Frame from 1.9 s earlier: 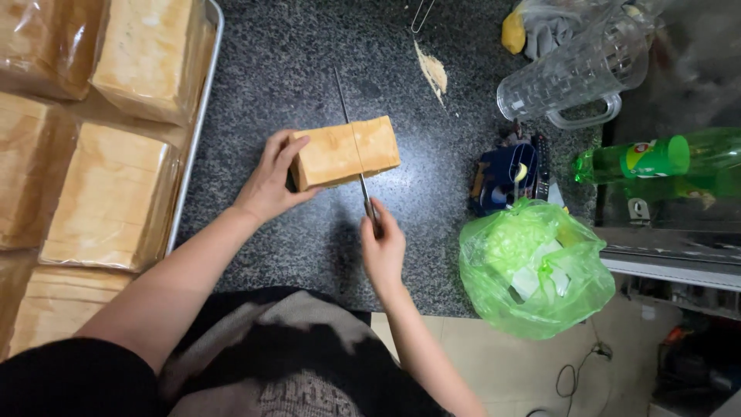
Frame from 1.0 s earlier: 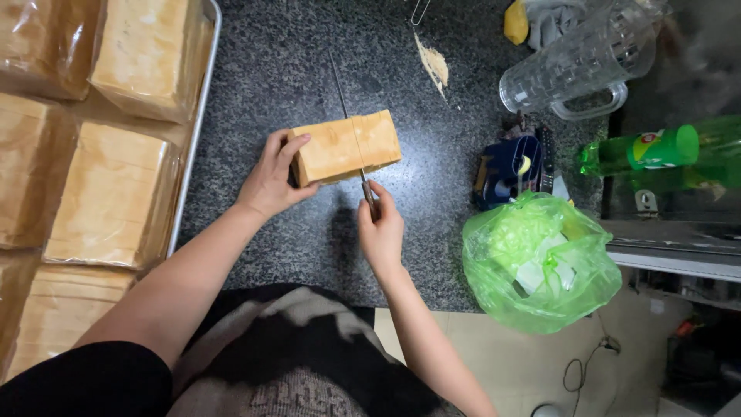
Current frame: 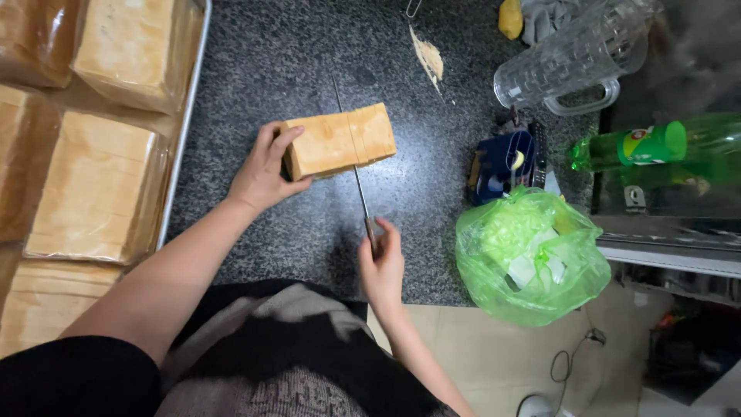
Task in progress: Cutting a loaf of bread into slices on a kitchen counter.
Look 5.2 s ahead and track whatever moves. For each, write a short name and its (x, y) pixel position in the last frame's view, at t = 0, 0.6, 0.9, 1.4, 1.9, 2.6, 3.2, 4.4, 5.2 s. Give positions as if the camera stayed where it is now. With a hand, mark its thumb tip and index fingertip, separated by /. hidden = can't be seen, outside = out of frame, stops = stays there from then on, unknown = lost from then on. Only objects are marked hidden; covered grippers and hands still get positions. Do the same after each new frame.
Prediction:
long bread knife: (360, 188) (358, 176) (363, 194) (361, 195) (353, 156) (351, 154) (355, 162) (364, 209) (363, 210)
right hand: (365, 240)/(378, 222) (363, 227)/(376, 211) (368, 242)/(376, 229) (367, 247)/(375, 232) (358, 205)/(363, 192) (357, 206)/(363, 192) (361, 209)/(366, 195) (369, 261)/(376, 246) (368, 258)/(372, 244)

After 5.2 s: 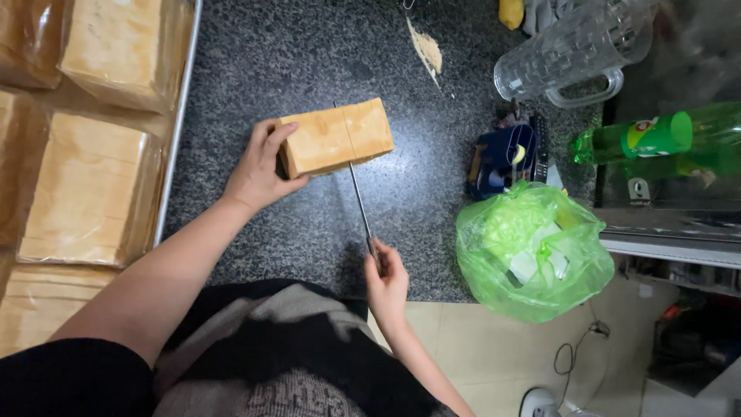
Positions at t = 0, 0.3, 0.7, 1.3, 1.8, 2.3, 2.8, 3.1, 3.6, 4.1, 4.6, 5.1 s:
long bread knife: (361, 206) (349, 151) (362, 204) (360, 202) (352, 159) (354, 172) (363, 206) (351, 159) (361, 195) (359, 198) (349, 158) (356, 198)
left hand: (305, 180)/(294, 124) (305, 178)/(294, 121) (305, 179)/(294, 124) (304, 178)/(294, 123) (308, 177)/(285, 112) stops
right hand: (367, 254)/(371, 241) (356, 201)/(359, 188) (367, 253)/(372, 238) (368, 253)/(372, 239) (359, 208)/(362, 196) (360, 218)/(365, 205) (370, 254)/(375, 239) (358, 203)/(362, 191) (369, 241)/(373, 227) (367, 246)/(371, 232) (356, 206)/(360, 194) (365, 241)/(369, 228)

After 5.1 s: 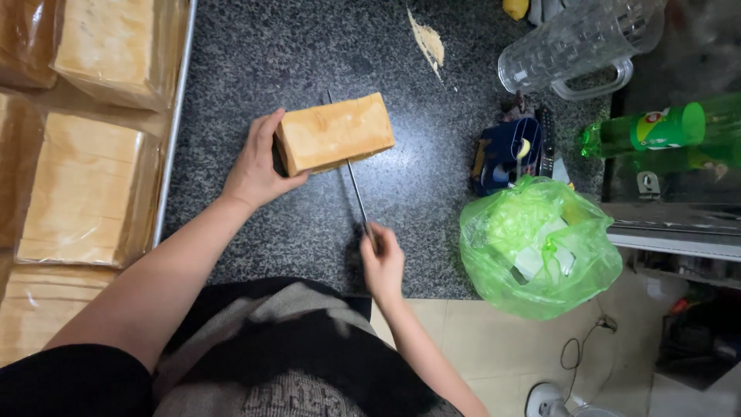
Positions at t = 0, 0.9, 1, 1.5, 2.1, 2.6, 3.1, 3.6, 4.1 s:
long bread knife: (358, 195) (346, 155) (346, 152) (352, 184) (359, 207) (349, 175) (339, 146) (355, 195) (353, 191)
right hand: (367, 238)/(371, 225) (356, 202)/(360, 188) (355, 199)/(360, 180) (362, 232)/(363, 209) (367, 259)/(370, 236) (357, 225)/(359, 201) (350, 190)/(350, 165) (364, 242)/(364, 219) (364, 237)/(363, 215)

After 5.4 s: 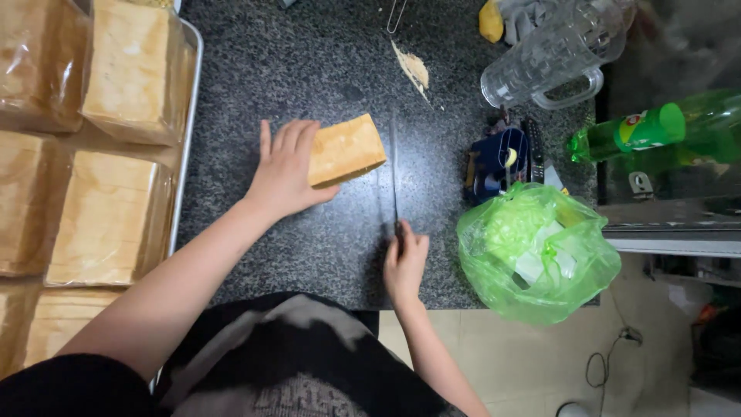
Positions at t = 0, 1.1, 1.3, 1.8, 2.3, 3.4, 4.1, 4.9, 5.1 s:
long bread knife: (396, 195) (355, 200) (352, 196) (328, 143) (353, 210) (334, 161) (338, 175) stops
left hand: (334, 192)/(314, 124) (332, 180)/(319, 123) (330, 181)/(318, 125) (327, 180)/(315, 121) (328, 181)/(317, 125) (307, 194)/(275, 137) (302, 195)/(280, 142) stops
right hand: (395, 239)/(403, 222) (373, 262)/(376, 238) (372, 258)/(374, 234) (345, 194)/(346, 173) (371, 268)/(374, 246) (346, 208)/(350, 191) (350, 231)/(356, 212) (344, 215)/(349, 203) (349, 226)/(352, 210)

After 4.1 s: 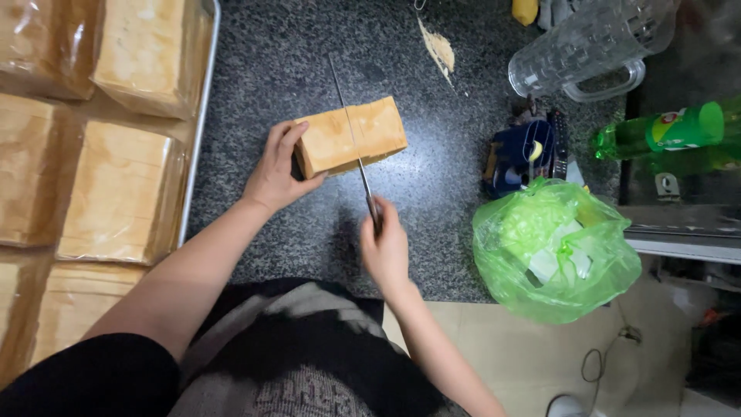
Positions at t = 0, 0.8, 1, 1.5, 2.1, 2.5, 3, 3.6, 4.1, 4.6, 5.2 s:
long bread knife: (360, 160) (357, 153) (358, 157) (358, 166) (368, 202) (358, 162) (357, 161) (364, 189) (368, 201) (353, 155) (354, 158)
right hand: (369, 218)/(375, 200) (364, 201)/(369, 190) (368, 213)/(372, 197) (367, 218)/(378, 205) (376, 255)/(389, 246) (366, 218)/(379, 208) (367, 214)/(378, 208) (374, 239)/(383, 235) (380, 259)/(387, 254) (363, 206)/(370, 201) (364, 212)/(372, 207)

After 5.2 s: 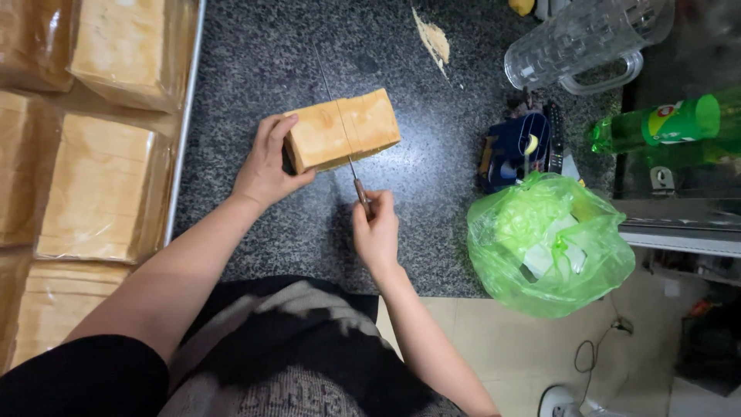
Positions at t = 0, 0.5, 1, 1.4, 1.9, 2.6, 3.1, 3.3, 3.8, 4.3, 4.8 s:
long bread knife: (347, 151) (360, 199) (358, 195) (346, 153) (361, 205) (361, 208) (350, 171) (361, 203) (345, 161) (341, 157) (355, 202)
left hand: (311, 173)/(294, 117) (311, 175)/(295, 118) (311, 175)/(294, 118) (311, 174)/(293, 117) (311, 177)/(294, 120) (312, 176)/(283, 112) stops
right hand: (359, 206)/(366, 201) (371, 252)/(377, 247) (368, 251)/(375, 246) (357, 204)/(364, 198) (371, 259)/(377, 255) (371, 262)/(377, 258) (357, 226)/(367, 220) (372, 262)/(380, 258) (352, 217)/(364, 205) (350, 206)/(354, 190) (362, 248)/(365, 224)

